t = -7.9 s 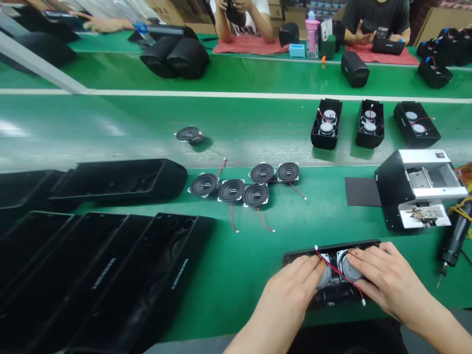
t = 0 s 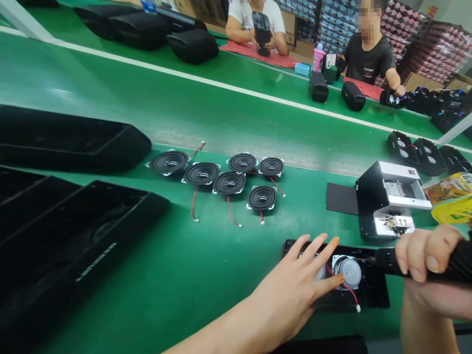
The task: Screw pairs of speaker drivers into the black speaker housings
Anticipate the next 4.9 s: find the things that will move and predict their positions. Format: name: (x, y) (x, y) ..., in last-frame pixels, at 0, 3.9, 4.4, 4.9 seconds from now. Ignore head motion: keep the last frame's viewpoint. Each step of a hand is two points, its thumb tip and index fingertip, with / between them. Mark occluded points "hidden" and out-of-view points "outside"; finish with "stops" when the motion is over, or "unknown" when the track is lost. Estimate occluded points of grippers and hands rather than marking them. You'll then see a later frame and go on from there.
black electric screwdriver with yellow cord: (439, 262) outside outside outside
right hand: outside/(458, 223) outside/(442, 208) outside/(440, 213) outside/(454, 208)

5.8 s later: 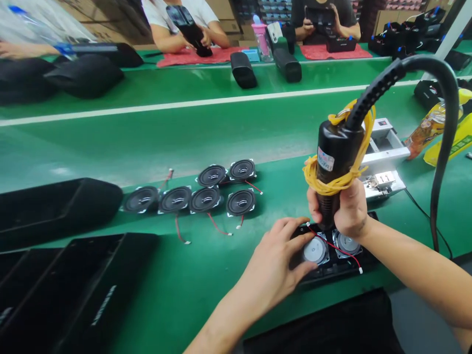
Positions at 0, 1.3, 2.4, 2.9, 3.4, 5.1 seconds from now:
black electric screwdriver with yellow cord: (334, 172) (308, 203) outside outside outside (301, 203)
right hand: (346, 183)/(315, 208) (312, 223)/(300, 219) outside/(429, 172) outside/(423, 154) outside/(471, 143) (304, 223)/(293, 218)

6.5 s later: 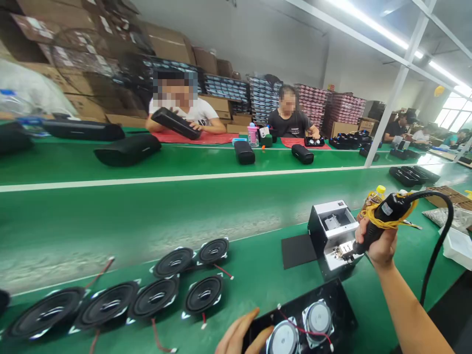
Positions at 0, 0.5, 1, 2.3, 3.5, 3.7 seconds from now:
black electric screwdriver with yellow cord: (380, 221) (380, 222) (374, 217) (391, 285) (393, 311) (396, 293)
right hand: (397, 226)/(364, 231) (393, 226)/(363, 230) (387, 221)/(360, 227) (416, 294)/(366, 273) (373, 300)/(360, 333) (405, 290)/(377, 281)

